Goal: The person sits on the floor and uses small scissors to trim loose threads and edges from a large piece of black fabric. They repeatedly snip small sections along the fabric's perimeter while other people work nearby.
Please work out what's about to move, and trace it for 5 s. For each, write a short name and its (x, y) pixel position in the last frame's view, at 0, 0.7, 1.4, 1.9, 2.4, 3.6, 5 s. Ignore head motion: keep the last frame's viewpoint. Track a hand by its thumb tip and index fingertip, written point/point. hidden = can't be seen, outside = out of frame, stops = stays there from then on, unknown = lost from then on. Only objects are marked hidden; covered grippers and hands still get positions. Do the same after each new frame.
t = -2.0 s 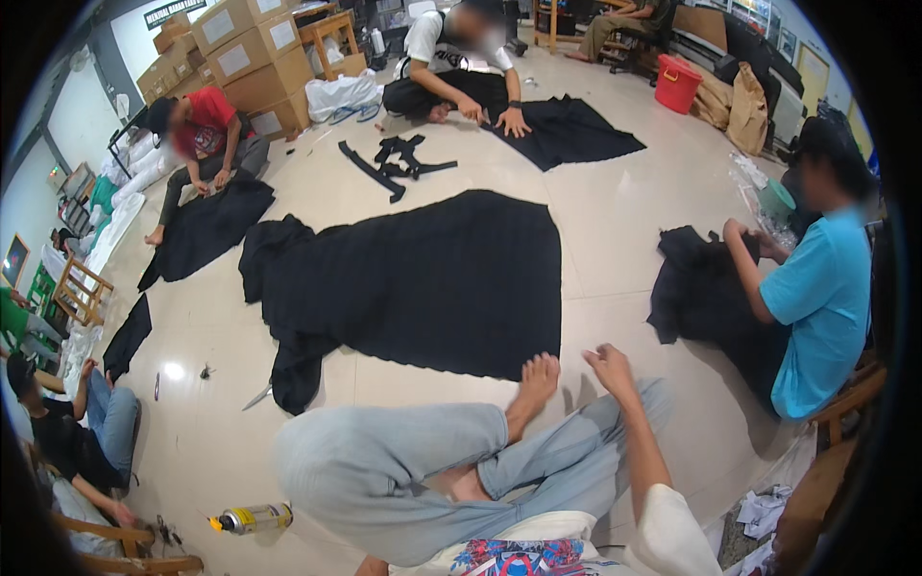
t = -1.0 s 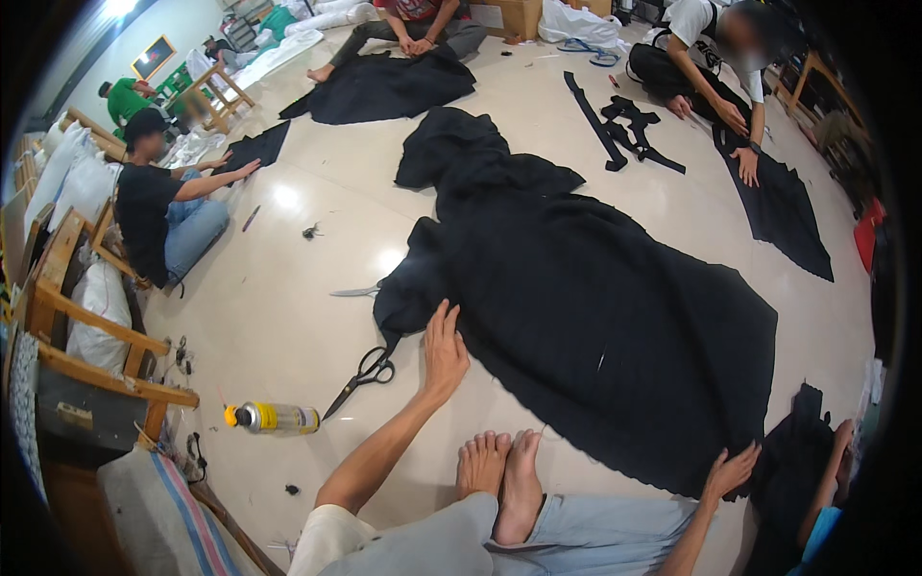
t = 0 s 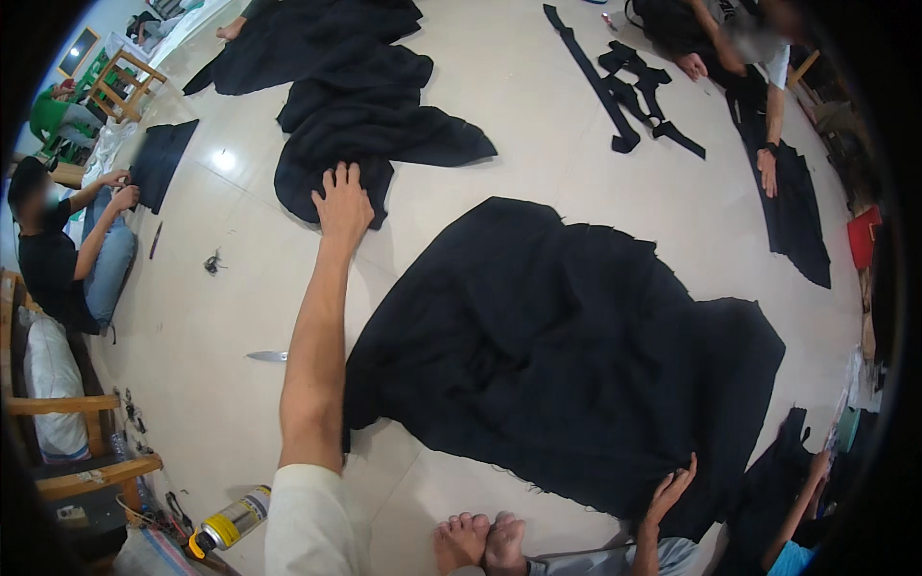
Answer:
large black fabric piece: (555, 350) (577, 347) (599, 337) (561, 352) (561, 320) (554, 314) (554, 314)
smaller crumpled black fabric piece: (360, 130) (321, 198) stops
left hand: (363, 192)/(351, 166) (392, 370)/(374, 348) (452, 330)/(407, 319) (354, 436)/(323, 424) (511, 264)/(506, 221) (535, 367)/(528, 334) (534, 378)/(517, 357)
right hand: (675, 472)/(676, 470) (665, 464)/(668, 462) (669, 454)/(669, 451) (654, 386)/(677, 357) (677, 326)/(704, 308) outside/(620, 575) (588, 366)/(594, 357)

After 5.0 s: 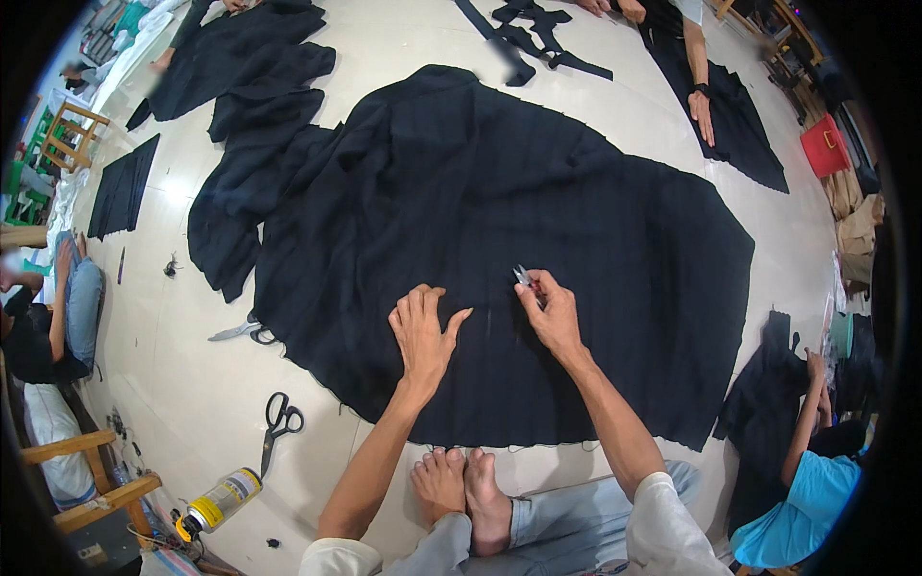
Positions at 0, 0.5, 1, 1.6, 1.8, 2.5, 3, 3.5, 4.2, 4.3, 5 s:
small thread snips: (529, 282) (508, 297) (482, 287) (511, 373) (515, 399) (503, 412) (504, 398) (495, 409) (562, 406) (515, 417) (524, 392)
left hand: (465, 307)/(443, 289) (448, 292)/(448, 291) (448, 288)/(445, 287) (421, 374)/(422, 367) (448, 440)/(437, 427) (463, 423)/(457, 423) (472, 421)/(461, 417) (466, 421)/(455, 420) (461, 434)/(453, 433) (459, 432)/(452, 432) (458, 442)/(452, 441)
right hand: (517, 286)/(525, 278) (499, 304)/(506, 287) (476, 294)/(489, 287) (502, 378)/(510, 367) (502, 403)/(510, 391) (497, 424)/(504, 407) (498, 408)/(509, 397) (492, 418)/(498, 405) (552, 414)/(560, 404) (510, 423)/(520, 410) (517, 400)/(527, 392)

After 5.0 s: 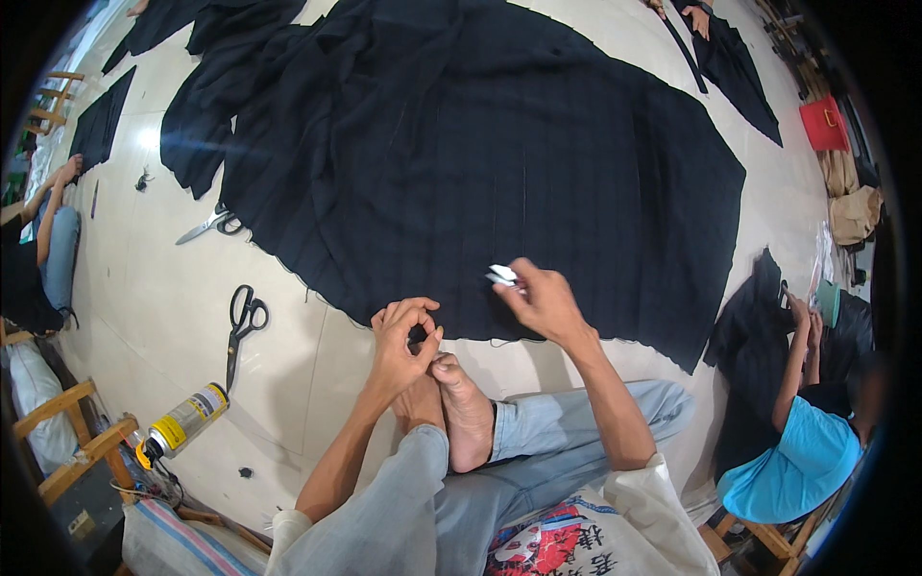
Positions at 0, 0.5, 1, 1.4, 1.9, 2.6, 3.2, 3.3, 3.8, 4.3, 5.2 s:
large black fabric piece: (480, 170) (480, 170) (480, 170) (491, 176) (533, 159) (530, 157) (531, 153) (531, 154) stops
small thread snips: (507, 278) (473, 294) (519, 267) (594, 228) (611, 227) (619, 300) (579, 323) (547, 324) (520, 313) (543, 326) (497, 303)
left hand: (436, 335)/(429, 333) (432, 344)/(427, 340) (422, 348)/(416, 346) (421, 231)/(403, 184) (437, 163)/(433, 126) (494, 310)/(501, 291) (498, 315)/(494, 304) (497, 316)/(497, 299) (494, 311)/(492, 306) (479, 297)/(473, 278) (471, 302)/(469, 295)
right hand: (500, 286)/(510, 279) (469, 303)/(480, 291) (509, 274)/(521, 268) (583, 230)/(598, 227) (631, 215)/(605, 218) (613, 290)/(611, 303) (562, 318)/(573, 307) (537, 328)/(549, 314) (521, 322)/(528, 314) (527, 329)/(539, 329) (497, 314)/(508, 306)

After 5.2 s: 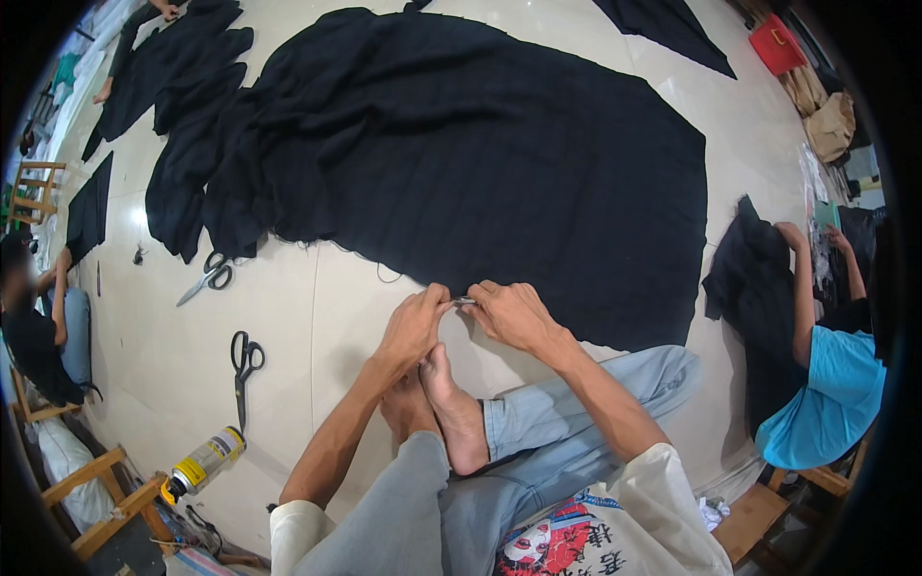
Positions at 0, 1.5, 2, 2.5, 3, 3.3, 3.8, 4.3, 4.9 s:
large black fabric piece: (483, 156) (466, 152) (467, 153) (465, 153) (463, 153) (463, 153) (460, 150) (454, 152) (452, 147)
small thread snips: (467, 301) (439, 292) (438, 293) (438, 293) (460, 285) (464, 291) (418, 282) stops
left hand: (443, 305)/(440, 299) (415, 293)/(415, 290) (413, 294)/(415, 291) (412, 293)/(415, 292) (410, 293)/(398, 275) (402, 290)/(398, 286) (393, 294)/(392, 292) stops
right hand: (469, 311)/(478, 302) (446, 301)/(451, 288) (443, 301)/(451, 291) (442, 299)/(453, 292) (454, 293)/(467, 286) (455, 298)/(468, 292) (423, 292)/(431, 279) stops

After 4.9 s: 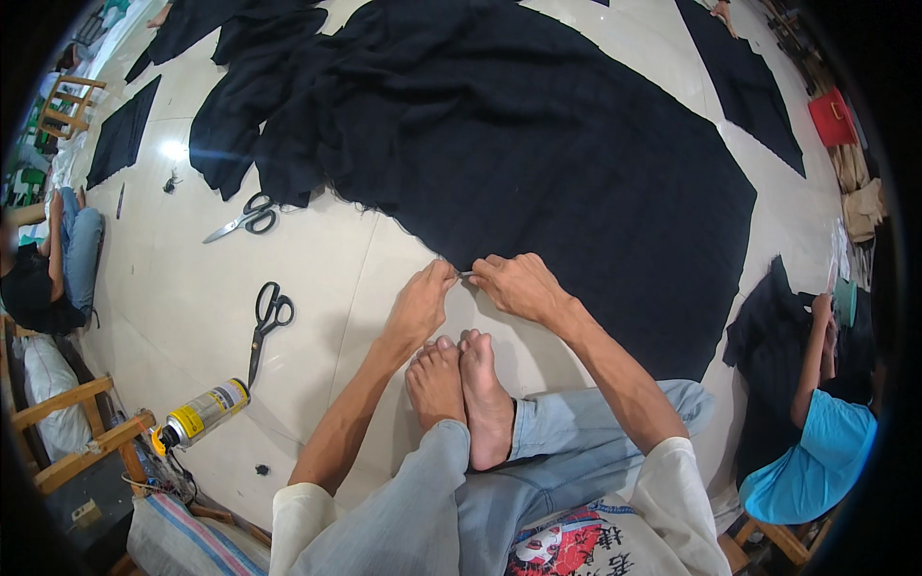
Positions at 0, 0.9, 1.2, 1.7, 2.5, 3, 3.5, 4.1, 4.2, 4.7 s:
small thread snips: (470, 274) (470, 275) (476, 275) (502, 254) (446, 262) (444, 263) (515, 215) (525, 208) (498, 222) (437, 249)
left hand: (447, 280)/(446, 277) (444, 283)/(442, 280) (436, 281)/(432, 276) (430, 254)/(425, 247) (423, 271)/(425, 263) (421, 269)/(421, 261) (408, 243)/(407, 226) (405, 250)/(409, 246) stops
right hand: (475, 280)/(487, 277) (477, 282)/(487, 274) (476, 282)/(488, 274) (490, 258)/(501, 255) (448, 272)/(460, 264) (450, 271)/(461, 262) (503, 213)/(515, 216) (510, 209)/(518, 220) (486, 230)/(495, 229) (435, 257)/(453, 254)

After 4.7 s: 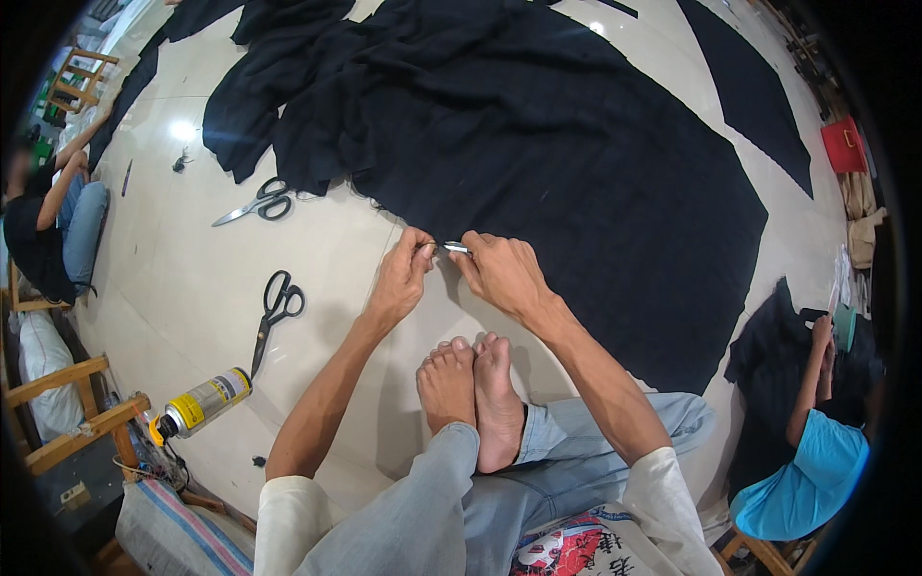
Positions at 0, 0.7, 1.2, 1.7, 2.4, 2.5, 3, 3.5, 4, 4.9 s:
large black fabric piece: (547, 150) (546, 149) (545, 149) (543, 149) (543, 149) (543, 149) (540, 146) (537, 145) (528, 146) (520, 147)
small thread snips: (458, 248) (455, 247) (452, 251) (532, 217) (530, 217) (529, 216) (530, 215) (536, 213) (432, 247) (488, 209)
left hand: (427, 246)/(427, 248) (428, 246)/(431, 250) (424, 243)/(428, 246) (437, 237)/(411, 218) (374, 250)/(373, 251) (375, 255)/(369, 255) (423, 249)/(422, 228) (406, 252)/(404, 248) (409, 262)/(407, 257) (394, 243)/(388, 240)
right hand: (456, 256)/(474, 254) (457, 258)/(473, 254) (457, 260)/(471, 254) (515, 215)/(528, 221) (513, 215)/(528, 221) (513, 215)/(528, 222) (514, 215)/(528, 223) (517, 214)/(527, 222) (436, 259)/(446, 249) (477, 215)/(494, 214)

